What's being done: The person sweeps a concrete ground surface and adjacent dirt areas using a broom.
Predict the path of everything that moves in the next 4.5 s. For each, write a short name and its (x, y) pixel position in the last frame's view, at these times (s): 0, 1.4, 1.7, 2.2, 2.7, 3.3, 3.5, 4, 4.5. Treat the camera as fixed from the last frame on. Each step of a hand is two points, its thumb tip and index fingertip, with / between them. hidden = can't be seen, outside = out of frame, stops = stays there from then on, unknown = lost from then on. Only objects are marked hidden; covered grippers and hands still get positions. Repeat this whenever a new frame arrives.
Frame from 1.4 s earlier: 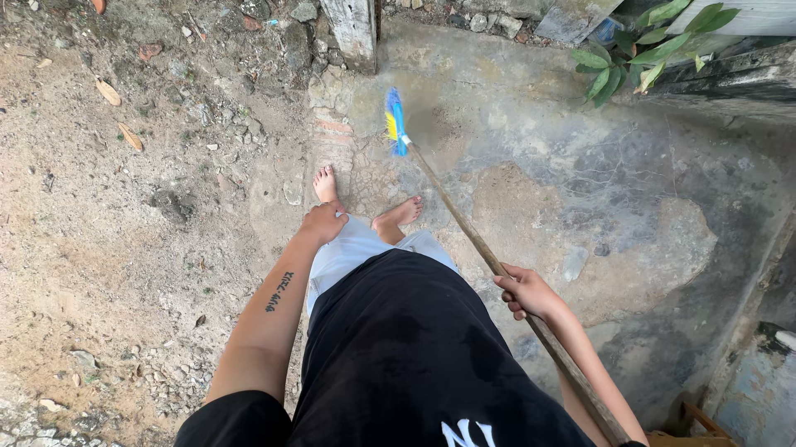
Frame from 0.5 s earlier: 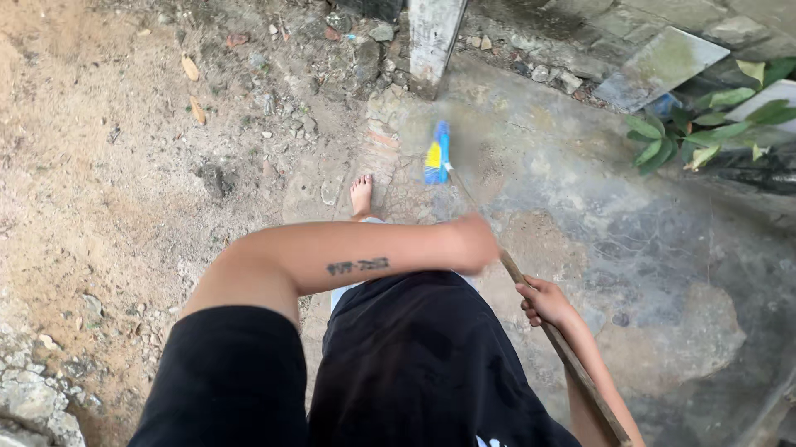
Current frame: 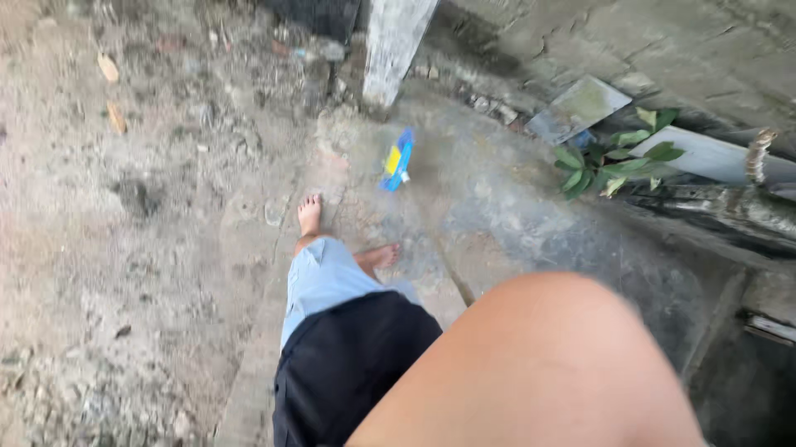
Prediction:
wooden-handled broom with blue and yellow head: (445, 263) (330, 182) (229, 175) (125, 133) (139, 120) (164, 139) (130, 129) (123, 128) (99, 124)
left hand: (590, 444)/(600, 442) (393, 348)/(405, 290) (225, 351)/(196, 344) (170, 244)/(146, 253) (110, 287)/(71, 277) outside/(1, 285) outside outside outside
right hand: (495, 315)/(490, 309) (348, 217)/(345, 213) (274, 215)/(263, 197) (163, 177)/(166, 172) (157, 168)/(172, 168) (175, 185)/(188, 172) (138, 168)/(152, 166) (143, 169)/(153, 167) (126, 179)/(134, 174)

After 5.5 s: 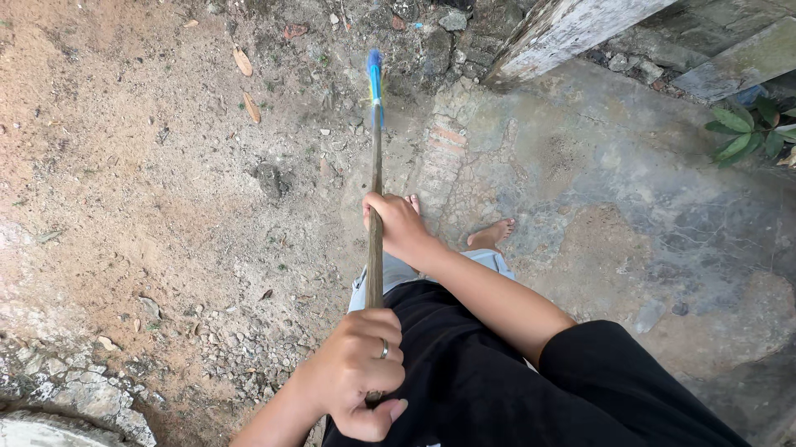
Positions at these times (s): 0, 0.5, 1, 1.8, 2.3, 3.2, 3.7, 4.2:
wooden-handled broom with blue and yellow head: (377, 178) (396, 180) (359, 185) (365, 190) (352, 188) (380, 202) (378, 197) (377, 207)
left hand: (388, 394)/(360, 376) (398, 374)/(371, 360) (408, 412)/(376, 394) (387, 425)/(357, 405) (388, 398)/(366, 382) (370, 379)/(340, 359) (397, 373)/(366, 358) (402, 384)/(368, 369)
right hand: (369, 216)/(372, 213) (384, 212)/(387, 210) (352, 217)/(355, 215) (356, 221)/(359, 217) (350, 224)/(354, 222) (361, 229)/(371, 228) (366, 227)/(373, 225) (364, 234)/(371, 232)

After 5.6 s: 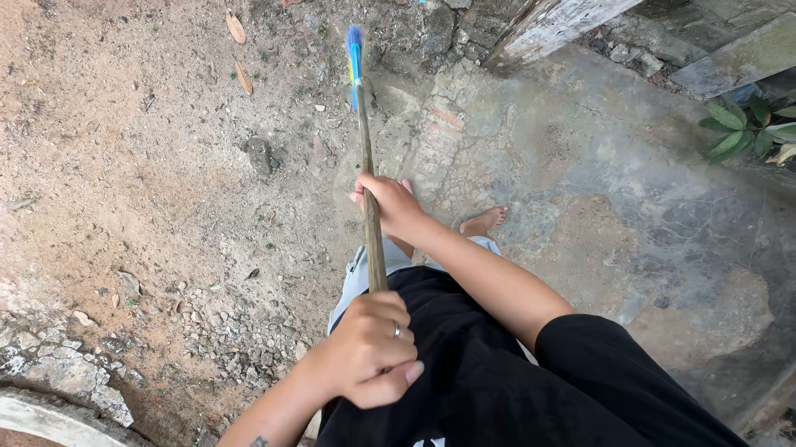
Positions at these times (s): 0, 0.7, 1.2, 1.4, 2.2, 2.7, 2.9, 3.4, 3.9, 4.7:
wooden-handled broom with blue and yellow head: (367, 160) (361, 188) (401, 132) (435, 136) (419, 101) (410, 90) (367, 85) (388, 105) (355, 90) (309, 67)
left hand: (411, 373)/(375, 364) (355, 370)/(336, 365) (406, 331)/(387, 341) (416, 262)/(402, 272) (391, 180)/(383, 209) (286, 172)/(296, 218) (304, 161)/(307, 198) (225, 157)/(245, 196) (203, 211)/(221, 247) (307, 253)/(285, 268)
right hand: (357, 198)/(366, 195) (362, 225)/(369, 220) (396, 184)/(401, 178) (409, 183)/(412, 177) (398, 155)/(396, 150) (380, 149)/(381, 144) (354, 141)/(356, 137) (356, 154)/(358, 149) (340, 151)/(342, 144) (295, 132)/(310, 128)

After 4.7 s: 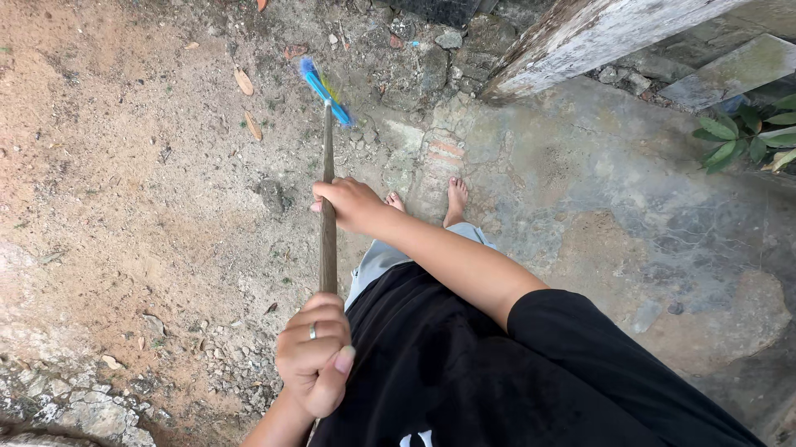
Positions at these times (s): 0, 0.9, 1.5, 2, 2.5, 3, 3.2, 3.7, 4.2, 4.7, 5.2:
wooden-handled broom with blue and yellow head: (328, 168) (366, 184) (332, 186) (380, 178) (377, 196) (549, 244) (558, 245) (672, 364) (695, 322) (690, 343) (715, 335)
left hand: (350, 350)/(332, 362) (290, 338)/(288, 356) (305, 350)/(300, 361) (305, 323)/(305, 339) (357, 400)/(326, 397) (496, 403)/(469, 380) outside/(526, 443) outside/(706, 427) outside/(739, 425) outside/(760, 438) outside
right hand: (315, 209)/(327, 203) (355, 221)/(356, 214) (322, 222)/(331, 215) (368, 212)/(368, 206) (348, 230)/(359, 225) (466, 233)/(477, 208) (486, 248)/(513, 213) (593, 325)/(603, 329) (605, 278)/(611, 282) (602, 292)/(610, 299) (607, 290)/(616, 296)

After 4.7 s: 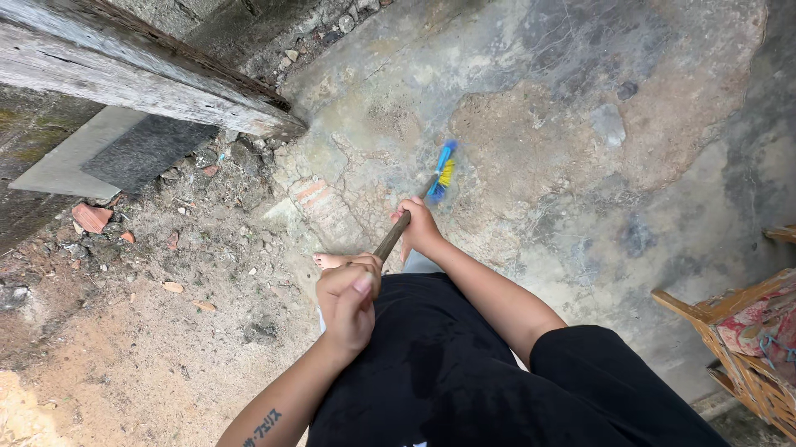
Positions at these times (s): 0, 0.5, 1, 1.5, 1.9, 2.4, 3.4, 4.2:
wooden-handled broom with blue and yellow head: (408, 215) (384, 204) (361, 189) (341, 167) (337, 185) (314, 225) (398, 164) (436, 99)
left hand: (365, 282)/(362, 301) (372, 324)/(331, 334) (373, 345)/(332, 346) (363, 349)/(329, 346) (360, 332)/(332, 330) (398, 397)/(377, 394) (245, 279)/(244, 275) (339, 239)/(335, 242)
right hand: (391, 214)/(400, 214) (371, 219)/(380, 217) (360, 214)/(368, 214) (353, 192)/(358, 191) (352, 200)/(354, 199) (387, 223)/(376, 225) (424, 185)/(427, 184) (485, 113)/(478, 106)

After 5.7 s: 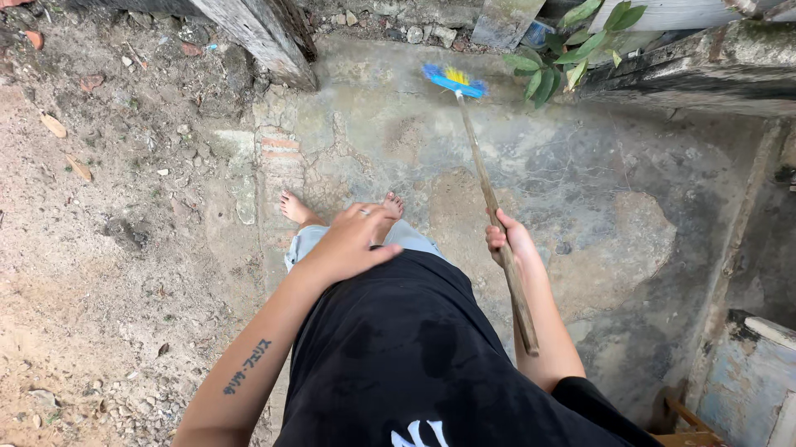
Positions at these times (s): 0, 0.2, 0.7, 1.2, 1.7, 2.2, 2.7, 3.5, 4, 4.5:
wooden-handled broom with blue and yellow head: (486, 186) (464, 171) (427, 158) (418, 166) (400, 167) (402, 170) (412, 165) (418, 178) (400, 165) (403, 179)
left hand: (398, 252)/(396, 217) (446, 304)/(465, 233) (412, 241)/(388, 254) (375, 307)/(355, 301) (341, 284)/(334, 300) (341, 280)/(329, 308) (366, 261)/(361, 291) (346, 295)/(344, 299) (378, 245)/(347, 245) (357, 219)/(356, 249)
right hand: (499, 210)/(490, 213) (468, 175)/(458, 182) (409, 185)/(411, 163) (397, 198)/(404, 194) (383, 206)/(382, 197) (384, 211)/(384, 203) (395, 204)/(394, 195) (399, 213)/(399, 206) (371, 185)/(378, 184) (375, 200)/(384, 195)

